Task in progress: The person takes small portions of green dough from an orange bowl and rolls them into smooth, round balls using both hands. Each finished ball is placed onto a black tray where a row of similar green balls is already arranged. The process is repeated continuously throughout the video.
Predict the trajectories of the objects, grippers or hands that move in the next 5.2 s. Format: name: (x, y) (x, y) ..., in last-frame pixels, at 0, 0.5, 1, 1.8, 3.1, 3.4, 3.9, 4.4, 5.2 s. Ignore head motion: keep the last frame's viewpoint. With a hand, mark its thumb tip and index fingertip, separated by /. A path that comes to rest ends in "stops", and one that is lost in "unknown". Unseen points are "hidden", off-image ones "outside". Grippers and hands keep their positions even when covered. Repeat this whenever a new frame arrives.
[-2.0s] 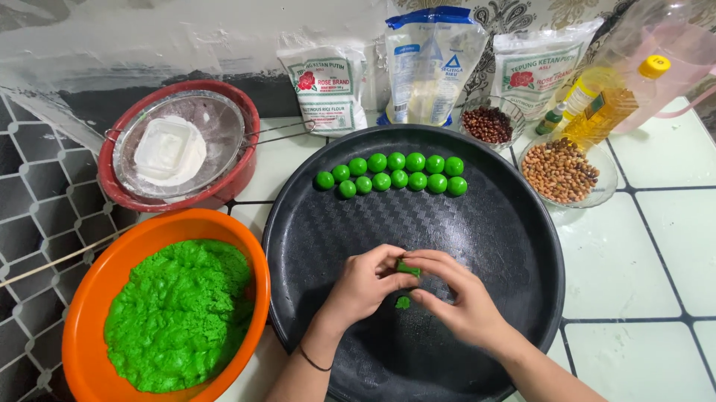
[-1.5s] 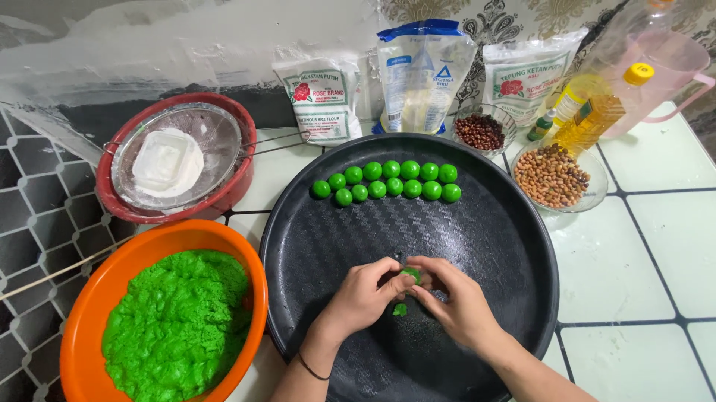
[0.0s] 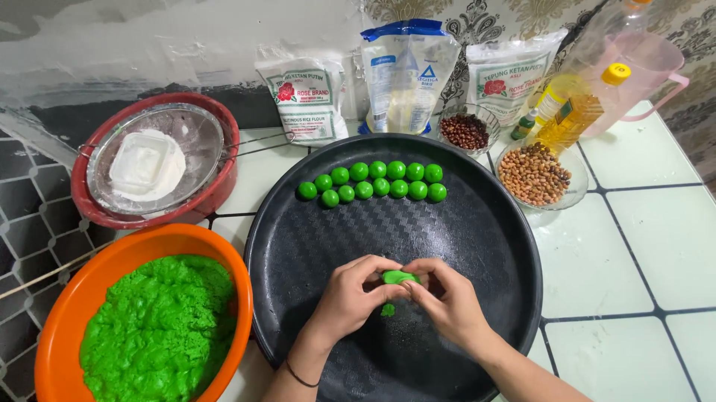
piece of green dough: (398, 277) (396, 258) (402, 258) (393, 276) (405, 268) (397, 274) stops
left hand: (406, 290)/(400, 272) (380, 266)/(379, 249) (389, 284)/(382, 245) (403, 287)/(395, 276) (393, 284)/(392, 250) (395, 283)/(394, 259) (399, 286)/(398, 262) (394, 277)/(394, 270) (404, 284)/(400, 262)
right hand: (408, 285)/(406, 273) (419, 268)/(416, 253) (429, 267)/(425, 245) (405, 284)/(394, 271) (417, 271)/(420, 251) (409, 287)/(396, 264) (404, 287)/(403, 257) (397, 289)/(398, 272) (401, 294)/(393, 267)

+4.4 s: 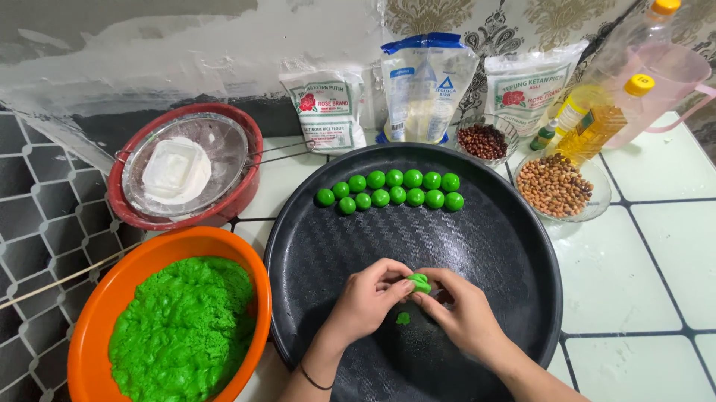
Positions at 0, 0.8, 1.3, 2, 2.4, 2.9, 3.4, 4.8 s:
piece of green dough: (418, 283) (415, 282) (413, 285) (416, 272) (416, 259) (410, 281) stops
left hand: (411, 284)/(411, 277) (421, 291)/(417, 269) (412, 285)/(409, 283) (401, 280)/(400, 266) (395, 274)/(391, 262) (412, 287)/(406, 278) (414, 293)/(410, 289) (414, 290)/(401, 292)
right hand: (414, 296)/(414, 279) (417, 301)/(410, 274) (412, 302)/(415, 285) (434, 274)/(430, 264) (441, 271)/(440, 256) (424, 297)/(415, 275) (413, 303)/(411, 285) (416, 300)/(412, 271)

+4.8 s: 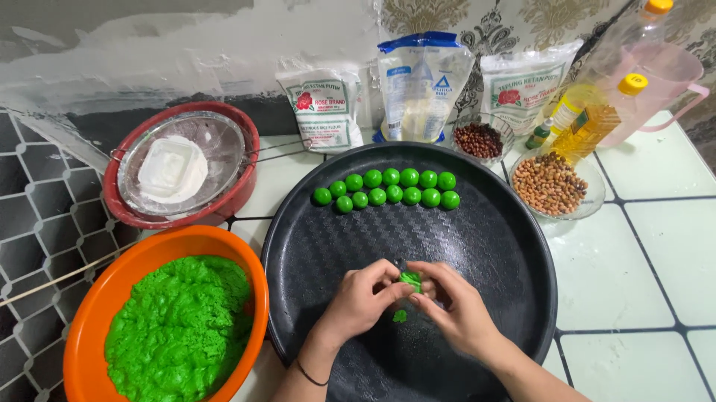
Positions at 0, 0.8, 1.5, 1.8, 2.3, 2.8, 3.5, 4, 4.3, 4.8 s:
left hand: (411, 287)/(398, 289) (401, 283)/(401, 269) (405, 286)/(400, 272) (406, 284)/(403, 263) (411, 286)/(410, 271) (406, 282)/(406, 276) (404, 288)/(398, 259) (408, 288)/(406, 273) (409, 283)/(406, 279) (409, 286)/(404, 280)
right hand: (412, 297)/(409, 268) (425, 281)/(422, 273) (437, 273)/(426, 250) (417, 301)/(409, 269) (416, 292)/(410, 274) (419, 288)/(415, 281) (432, 284)/(425, 267) (416, 292)/(410, 275) (416, 297)/(407, 277) (409, 304)/(408, 272)

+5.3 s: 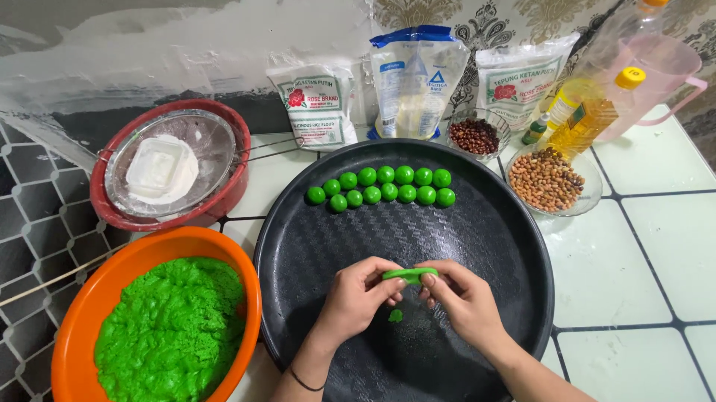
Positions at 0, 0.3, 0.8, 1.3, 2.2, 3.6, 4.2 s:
left hand: (403, 282)/(403, 276) (385, 271)/(387, 260) (413, 307)/(408, 266) (405, 289)/(403, 291) (402, 282)/(406, 278) (404, 287)/(404, 283) (396, 288)/(403, 270)
right hand: (426, 280)/(417, 271) (431, 272)/(419, 261) (424, 284)/(419, 270) (410, 300)/(412, 285) (414, 296)/(409, 284) (415, 292)/(410, 278) (446, 268)/(447, 247)

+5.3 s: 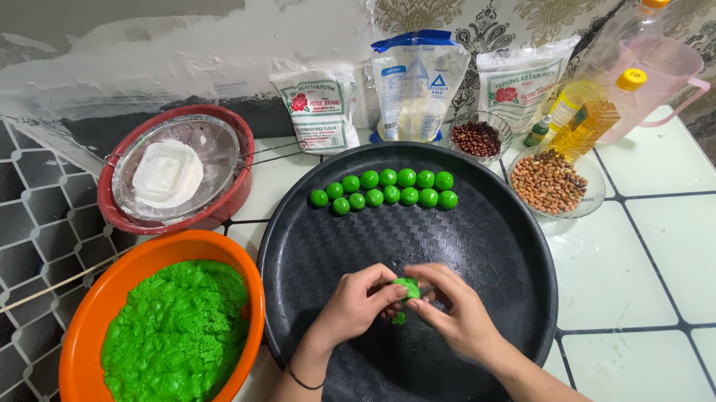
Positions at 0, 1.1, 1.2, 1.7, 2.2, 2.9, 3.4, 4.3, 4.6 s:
piece of green dough: (407, 288) (407, 264) (411, 268) (413, 281) (406, 282) (407, 283) (416, 293) (408, 287) (407, 288)
left hand: (405, 289)/(399, 296) (382, 269)/(382, 255) (393, 286)/(395, 262) (409, 290)/(407, 272) (408, 289)/(402, 277) (407, 289)/(405, 276) (411, 291)/(410, 283) (410, 294)/(405, 294) (407, 294)/(405, 297)
right hand: (409, 302)/(405, 274) (435, 270)/(429, 253) (434, 277)/(430, 250) (416, 296)/(408, 272) (409, 303)/(403, 275) (414, 301)/(405, 278) (417, 304)/(408, 291) (419, 298)/(404, 278) (418, 295)/(406, 279)

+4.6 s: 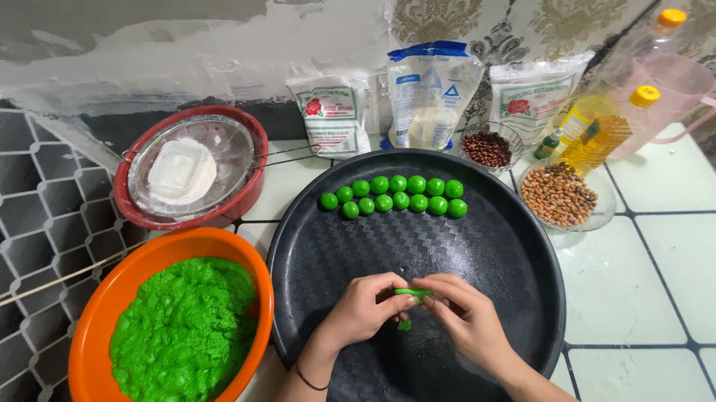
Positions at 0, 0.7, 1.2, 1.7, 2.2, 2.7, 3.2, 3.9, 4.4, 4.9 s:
left hand: (414, 300)/(412, 303) (408, 297)/(409, 295) (402, 287)/(408, 276) (414, 301)/(410, 262) (423, 297)/(415, 293) (417, 298)/(410, 296) (418, 289)/(415, 295) (418, 293)/(418, 277) (412, 288)/(411, 278) (424, 312)/(418, 279)
right hand: (425, 301)/(413, 285) (417, 307)/(408, 293) (434, 288)/(426, 279) (437, 293)/(427, 264) (417, 311)/(411, 289) (420, 309)/(410, 283) (423, 305)/(417, 289) (424, 300)/(421, 291) (433, 293)/(428, 281) (438, 290)/(436, 277)

